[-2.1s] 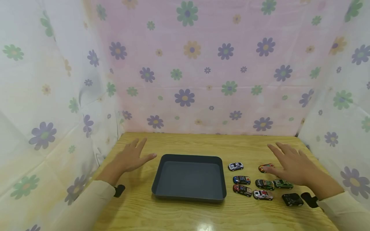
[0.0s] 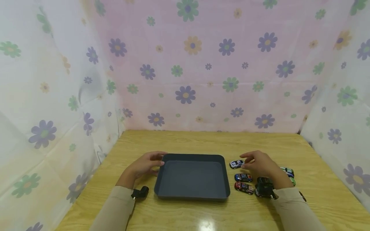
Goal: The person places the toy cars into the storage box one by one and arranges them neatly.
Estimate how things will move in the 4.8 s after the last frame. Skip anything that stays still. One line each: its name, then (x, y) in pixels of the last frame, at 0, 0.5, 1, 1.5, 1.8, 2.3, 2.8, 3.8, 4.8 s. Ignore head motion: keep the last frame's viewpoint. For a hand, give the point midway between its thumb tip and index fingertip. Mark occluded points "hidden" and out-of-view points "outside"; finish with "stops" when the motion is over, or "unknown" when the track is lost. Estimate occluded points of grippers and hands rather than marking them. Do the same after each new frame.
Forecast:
white and blue toy car: (237, 164) (237, 164) (239, 164) (239, 164) (237, 161) (230, 157) (218, 157) (193, 163) (179, 166)
right hand: (237, 162) (236, 163) (238, 165) (239, 165) (236, 163) (230, 159) (218, 159) (193, 165) (178, 168)

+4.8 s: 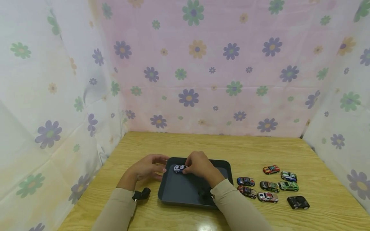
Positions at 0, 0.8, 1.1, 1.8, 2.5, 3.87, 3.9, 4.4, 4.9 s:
right hand: (180, 170) (179, 171) (179, 171) (183, 166) (210, 158) (246, 175) (246, 176) (245, 180) (244, 182)

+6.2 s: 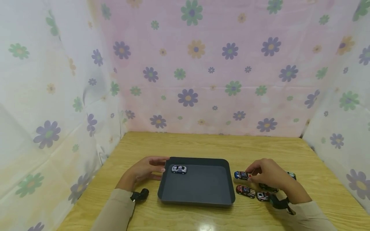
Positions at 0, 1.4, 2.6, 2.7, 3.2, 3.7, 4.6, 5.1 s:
blue, black and orange toy car: (243, 175) (219, 169) (198, 173) (197, 173) (192, 176) (185, 178) (177, 179) (177, 179)
right hand: (242, 177) (219, 170) (198, 173) (197, 174) (191, 176) (184, 178) (177, 180) (177, 180)

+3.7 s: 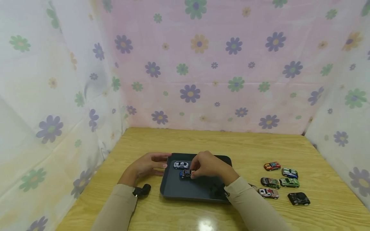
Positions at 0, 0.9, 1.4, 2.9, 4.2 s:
blue, black and orange toy car: (187, 174) (179, 175) stops
right hand: (187, 175) (179, 176) (179, 177) (204, 165) (242, 180)

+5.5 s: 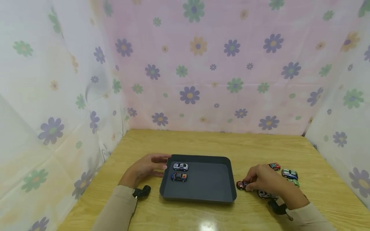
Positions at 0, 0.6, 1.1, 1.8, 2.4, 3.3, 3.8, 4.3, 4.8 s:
red and black toy car: (245, 186) (245, 186) (244, 183) (235, 170) (217, 166) (200, 170) (187, 175) (181, 178) (178, 182)
right hand: (240, 186) (240, 186) (238, 183) (230, 171) (213, 167) (196, 172) (183, 176) (177, 178) (173, 182)

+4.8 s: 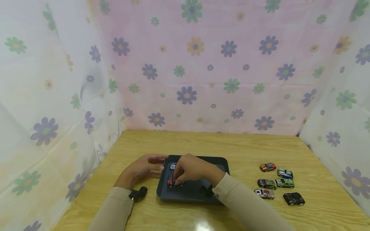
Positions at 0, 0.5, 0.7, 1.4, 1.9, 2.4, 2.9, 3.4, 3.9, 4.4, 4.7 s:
red and black toy car: (175, 182) (176, 188) stops
right hand: (171, 182) (172, 188) (172, 188) (170, 189) (171, 188) (175, 182) (189, 171) (208, 163) (228, 159) (241, 156) (248, 154)

